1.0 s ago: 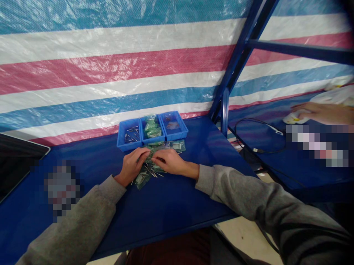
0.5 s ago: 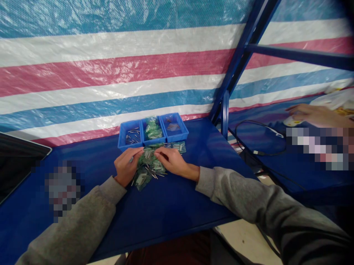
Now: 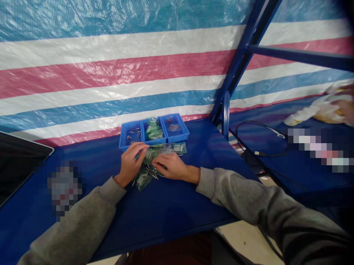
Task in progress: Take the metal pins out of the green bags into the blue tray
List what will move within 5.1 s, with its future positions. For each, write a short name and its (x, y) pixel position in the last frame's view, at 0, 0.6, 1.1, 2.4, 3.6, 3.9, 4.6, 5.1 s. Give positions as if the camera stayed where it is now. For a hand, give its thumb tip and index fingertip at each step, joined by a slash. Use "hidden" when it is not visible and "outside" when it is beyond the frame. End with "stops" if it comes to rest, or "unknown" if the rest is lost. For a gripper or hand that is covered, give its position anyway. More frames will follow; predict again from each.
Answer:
small metal pin: hidden hidden hidden (150, 169) (155, 150) stops
left hand: (145, 151)/(148, 148) (152, 156)/(155, 154) (152, 156)/(154, 155) (148, 154)/(151, 153) (148, 154)/(151, 152) (151, 156)/(152, 153) (152, 156)/(154, 155) (152, 156)/(154, 156)
right hand: (155, 165)/(154, 165) (155, 166)/(153, 167) (153, 169)/(153, 167) (154, 177)/(155, 175) (159, 152)/(156, 151) (160, 150)/(158, 151) (157, 154)/(157, 153) (158, 151)/(161, 158)

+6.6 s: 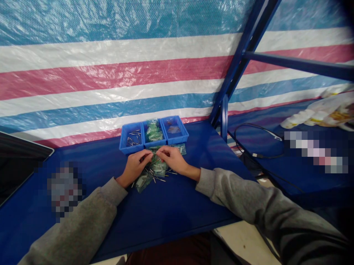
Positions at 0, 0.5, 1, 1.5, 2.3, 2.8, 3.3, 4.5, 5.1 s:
right hand: (158, 153)/(158, 158) (158, 154)/(157, 157) (158, 155)/(157, 158) (158, 155)/(157, 158) (158, 155)/(158, 158) (158, 155)/(157, 158) (157, 155)/(157, 158) (158, 154)/(158, 159) (155, 160)/(156, 161)

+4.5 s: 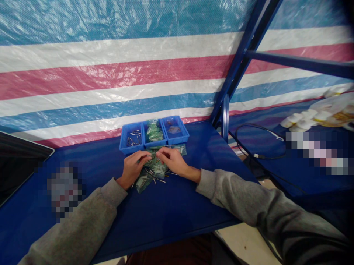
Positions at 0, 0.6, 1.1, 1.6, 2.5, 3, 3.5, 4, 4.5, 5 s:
small metal pin: (154, 154) (152, 157) (154, 153) (134, 139) hidden hidden hidden hidden hidden hidden
left hand: (150, 158)/(150, 156) (150, 157)/(150, 154) (150, 156)/(150, 154) (133, 145)/(133, 143) (134, 142)/(136, 139) (147, 152)/(152, 149) (147, 155)/(152, 151) (145, 153)/(150, 150) (148, 154)/(152, 152) (148, 155)/(151, 151)
right hand: (158, 154)/(158, 160) (155, 161)/(156, 162) (159, 154)/(159, 158) (159, 155)/(159, 161) (158, 155)/(159, 162) (149, 191)/(152, 176) (150, 178)/(150, 171) (149, 178)/(147, 168) (148, 178)/(147, 167) (160, 161)/(151, 154)

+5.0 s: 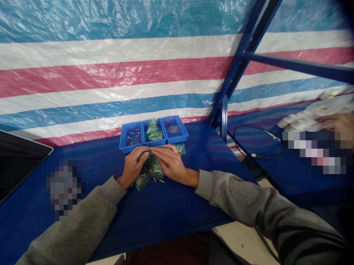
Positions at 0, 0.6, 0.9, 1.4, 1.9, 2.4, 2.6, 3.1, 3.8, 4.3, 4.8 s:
left hand: (148, 154)/(151, 150) (151, 158)/(150, 156) (154, 159)/(153, 157) (152, 159)/(152, 157) (153, 159)/(150, 161) (153, 159)/(152, 160) (153, 159)/(152, 161) (154, 160)/(153, 161) (155, 159)/(154, 160) (151, 157)/(150, 151) (149, 157)/(148, 148)
right hand: (160, 160)/(150, 153) (155, 158)/(158, 162) (158, 154)/(159, 157) (157, 157)/(160, 160) (157, 158)/(160, 161) (157, 158)/(162, 161) (157, 158)/(163, 161) (158, 158)/(164, 162) (159, 158)/(164, 161) (158, 156)/(156, 150) (160, 156)/(153, 149)

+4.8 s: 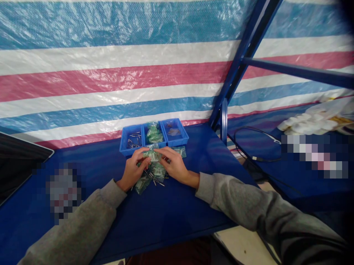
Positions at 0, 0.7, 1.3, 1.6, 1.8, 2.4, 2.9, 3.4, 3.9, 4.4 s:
small green plastic bag: (152, 155) (151, 155) (152, 157) (152, 157) (152, 156) (132, 132) hidden hidden hidden (152, 133)
left hand: (149, 160)/(148, 151) (148, 159)/(149, 161) (146, 159)/(149, 155) (149, 160)/(150, 160) (147, 159)/(147, 155) (130, 139)/(129, 134) (141, 145)/(141, 145) (139, 144)/(139, 141) (137, 145)/(137, 143) (145, 131)/(144, 124)
right hand: (161, 159)/(153, 152) (162, 157)/(155, 151) (158, 160)/(157, 159) (158, 160)/(157, 160) (158, 159)/(157, 159) (162, 157)/(157, 152) (162, 157)/(156, 155) (162, 158)/(156, 159) stops

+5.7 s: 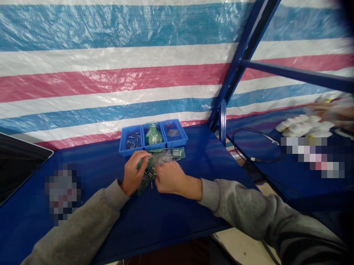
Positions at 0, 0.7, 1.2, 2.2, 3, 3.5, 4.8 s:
right hand: (158, 178)/(159, 172) (159, 157)/(156, 155) stops

